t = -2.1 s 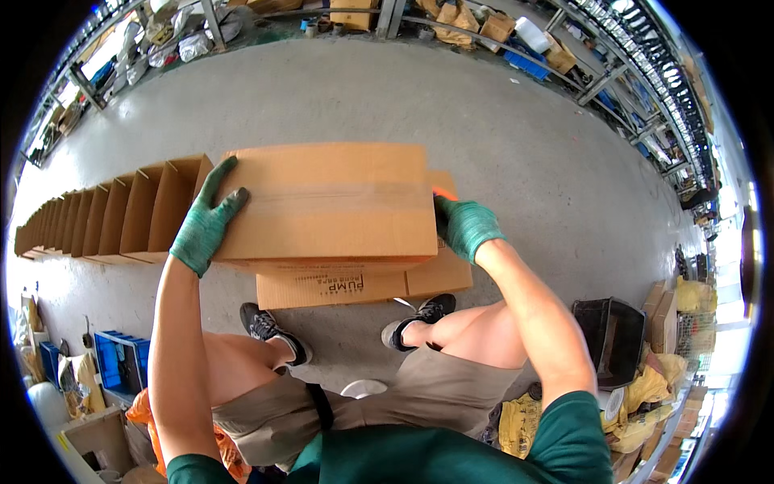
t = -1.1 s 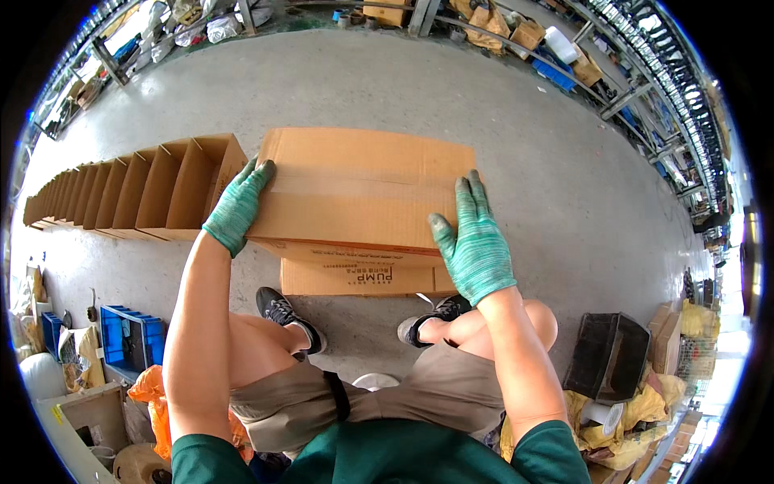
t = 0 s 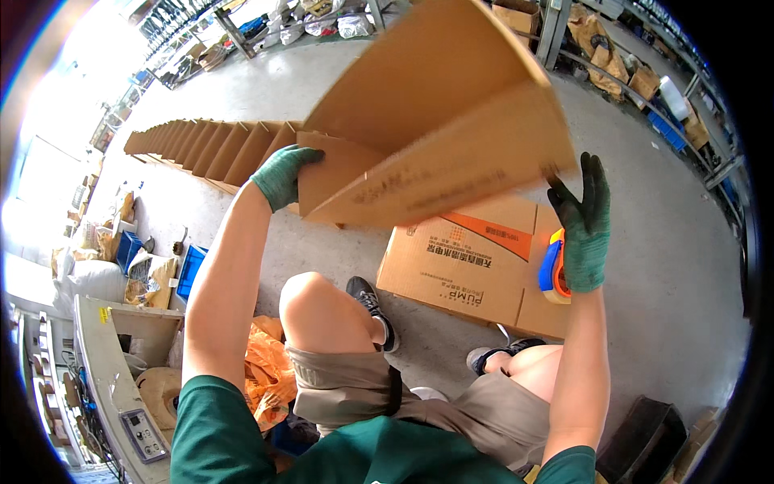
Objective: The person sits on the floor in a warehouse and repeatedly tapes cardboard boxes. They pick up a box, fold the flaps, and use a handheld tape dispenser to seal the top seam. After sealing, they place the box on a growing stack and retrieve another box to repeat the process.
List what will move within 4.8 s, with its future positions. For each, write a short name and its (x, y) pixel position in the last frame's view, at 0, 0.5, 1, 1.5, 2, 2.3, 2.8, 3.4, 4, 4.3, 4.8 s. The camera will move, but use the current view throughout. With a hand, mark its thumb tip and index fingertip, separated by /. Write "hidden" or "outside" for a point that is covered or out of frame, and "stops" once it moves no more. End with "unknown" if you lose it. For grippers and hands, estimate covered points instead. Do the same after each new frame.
brown cardboard box: (435, 127) (364, 168) (367, 182) (366, 173) (363, 180) (356, 171) (311, 159) (298, 160) stops
brown cardboard box: (474, 264) (474, 264) (474, 264) (474, 264) (474, 264) (474, 264) (474, 264) (478, 257) (475, 245) (463, 196) (450, 195)
blue and orange tape dispenser: (555, 269) (555, 269) (555, 269) (555, 269) (555, 269) (555, 269) (555, 269) (563, 261) (562, 257) (571, 274) (559, 301)
left hand: (321, 150)/(329, 149) (334, 211)/(336, 209) (370, 238)/(377, 221) (380, 223)/(388, 207) (408, 202)/(405, 211) (390, 188)/(382, 196) (339, 190)/(334, 191) (396, 215)/(397, 217) (402, 199)/(408, 189) (334, 168)/(339, 150) (339, 168)/(345, 151)
right hand: (568, 203)/(589, 163) (560, 232)/(561, 209) (543, 249)/(539, 232) (538, 255)/(531, 243) (526, 255)/(521, 245) (524, 252)/(520, 245) (527, 261)/(522, 255) (545, 288)/(552, 258) (542, 272)/(541, 263) (551, 267)/(566, 261) (566, 207)/(580, 166)

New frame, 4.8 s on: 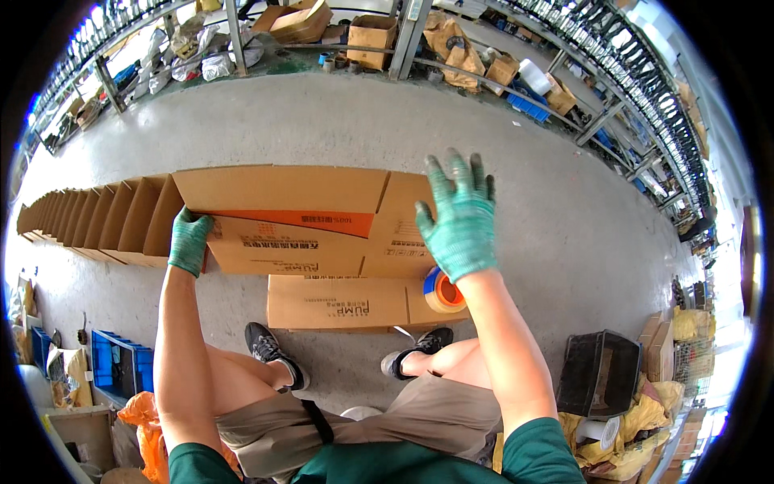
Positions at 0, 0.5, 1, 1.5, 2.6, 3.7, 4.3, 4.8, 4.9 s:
brown cardboard box: (317, 221) (330, 218) (324, 211) (334, 208) (354, 221) (350, 232) stops
blue and orange tape dispenser: (443, 289) (443, 289) (443, 289) (443, 289) (443, 289) (443, 289) (443, 289) (462, 268) (464, 254)
left hand: (209, 218)/(212, 199) (216, 215)/(217, 189) (225, 236)/(232, 217) (254, 236)/(235, 176) (286, 213)/(266, 182) (269, 176)/(277, 177) (274, 203)/(272, 175) stops
right hand: (427, 203)/(433, 162) (460, 215)/(446, 205) (458, 205)/(442, 189) (415, 221)/(406, 220) (442, 180)/(448, 178) (415, 214)/(427, 185) (418, 213)/(425, 184) (427, 293)/(433, 276) (438, 277)/(442, 260)

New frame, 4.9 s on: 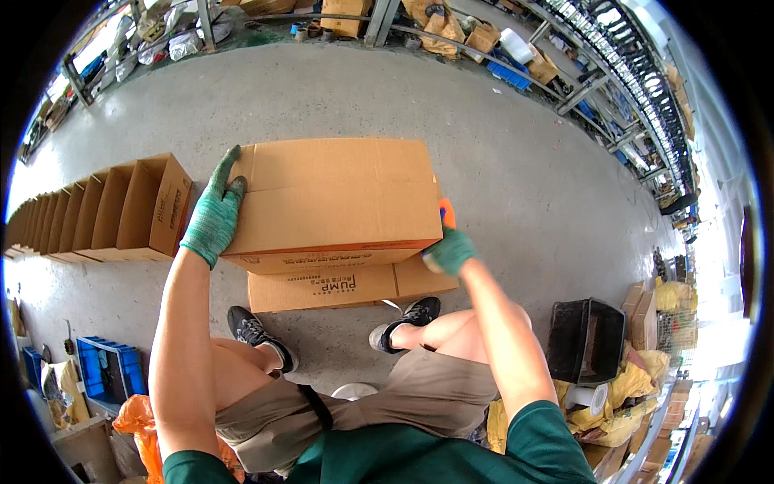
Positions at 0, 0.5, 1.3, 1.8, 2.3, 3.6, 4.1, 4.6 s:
brown cardboard box: (333, 204) (322, 210) (314, 210) (314, 210) (314, 210) (344, 202) (348, 205) (315, 205)
blue and orange tape dispenser: (446, 220) (373, 165) (394, 164) (380, 163) (362, 171) (471, 195) (428, 195) (437, 233)
left hand: (241, 182)/(239, 155) (246, 183)/(242, 151) (324, 160)/(359, 178) (222, 158)/(228, 175) (200, 197)/(213, 196) (257, 185)/(244, 161) (248, 190)/(240, 164) (238, 184)/(240, 163)
right hand: (420, 245)/(423, 227) (390, 135)/(376, 130) (412, 144)/(404, 156) (392, 160)/(397, 159) (357, 173)/(378, 171) (474, 192)/(471, 173) (423, 205)/(422, 204) (315, 203)/(317, 172)

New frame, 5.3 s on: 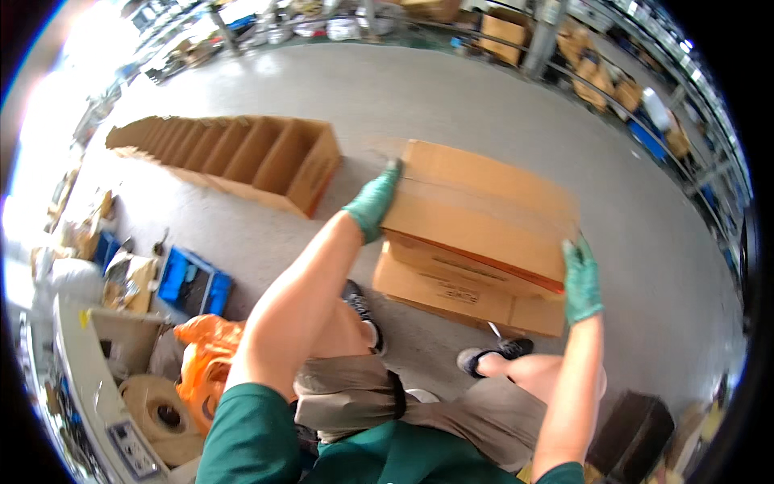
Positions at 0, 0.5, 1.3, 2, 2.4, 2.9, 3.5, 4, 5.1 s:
brown cardboard box: (478, 220) (469, 212) (351, 181) (336, 167) (330, 170) stops
brown cardboard box: (460, 299) (460, 299) (460, 299) (460, 299) (475, 252) (495, 253) (475, 201) (469, 204) (481, 204)
blue and orange tape dispenser: (554, 280) (554, 280) (554, 280) (554, 280) (546, 266) (544, 253) (557, 291) stops
left hand: (397, 162)/(413, 182) (337, 132)/(370, 163) (325, 211)/(322, 211) (334, 218)/(334, 209) (378, 222)/(380, 225) (375, 187)/(381, 179) (322, 172)/(326, 164) (332, 184)/(339, 165) (400, 181)/(377, 135)
right hand: (566, 241)/(571, 225) (565, 260)/(570, 228) (560, 254)/(554, 240) (537, 268)/(534, 259) (533, 284)/(542, 252) (530, 267)/(526, 257) (557, 252)/(563, 245) (554, 227)/(560, 202) (566, 177)/(574, 164)

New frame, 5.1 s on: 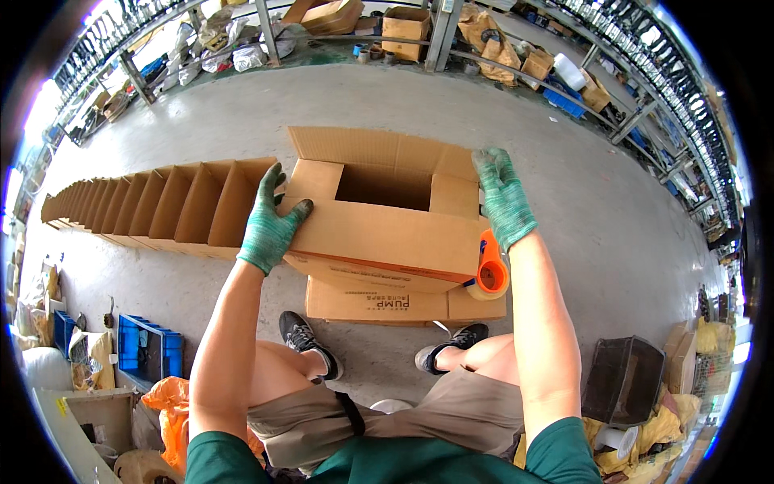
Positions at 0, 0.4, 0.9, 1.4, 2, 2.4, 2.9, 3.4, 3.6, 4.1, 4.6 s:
brown cardboard box: (387, 212) (392, 228) (393, 229) (390, 228) (373, 233) (373, 233) (373, 233) (373, 233) (373, 233) (375, 234) (394, 224)
blue and orange tape dispenser: (489, 269) (489, 269) (487, 283) (524, 206) (442, 206) (447, 205) (442, 206) (406, 207) (407, 208) (405, 207) (575, 218)
left hand: (307, 206)/(278, 165) (311, 200)/(307, 178) (305, 204)/(307, 179) (310, 205)/(311, 180) (305, 198)/(299, 166) (384, 199)/(418, 229) (393, 194)/(400, 206) (265, 199)/(274, 202) (269, 202)/(279, 207) (319, 185)/(326, 178) (310, 187)/(322, 181)
right hand: (475, 163)/(483, 148) (464, 212)/(462, 189) (481, 276)/(484, 261) (543, 209)/(538, 193) (464, 187)/(467, 191) (475, 188)/(470, 194) (469, 195)/(466, 198) (422, 203)/(435, 202) (424, 200)/(437, 202) (421, 199)/(411, 181) (586, 213)/(582, 204)

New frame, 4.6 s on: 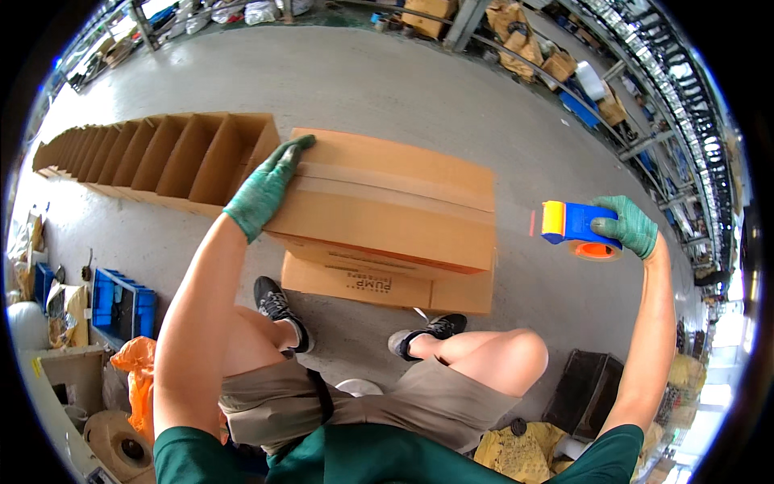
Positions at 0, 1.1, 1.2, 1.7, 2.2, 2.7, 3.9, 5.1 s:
brown cardboard box: (387, 202) (355, 223) (345, 223) (350, 221) (389, 214) (409, 150) (453, 177) (390, 172)
blue and orange tape dispenser: (580, 229) (514, 213) (510, 212) (501, 223) (491, 237) (477, 254) stops
blue plastic crate: (122, 307) (122, 307) (122, 307) (122, 307) (122, 307) (122, 307) (118, 308) (213, 466)
left hand: (300, 149)/(314, 143) (328, 174)/(323, 143) (317, 178)/(312, 147) (326, 164)/(322, 130) (308, 152)/(315, 168) (226, 134)/(248, 132) (144, 308)/(143, 308) outside
right hand: (593, 227)/(589, 215) (492, 226)/(487, 224) (500, 211)/(487, 206) (424, 203)/(431, 162) (494, 229)/(506, 204) (507, 257)/(517, 207) (496, 252)/(516, 209) (471, 204)/(484, 178)

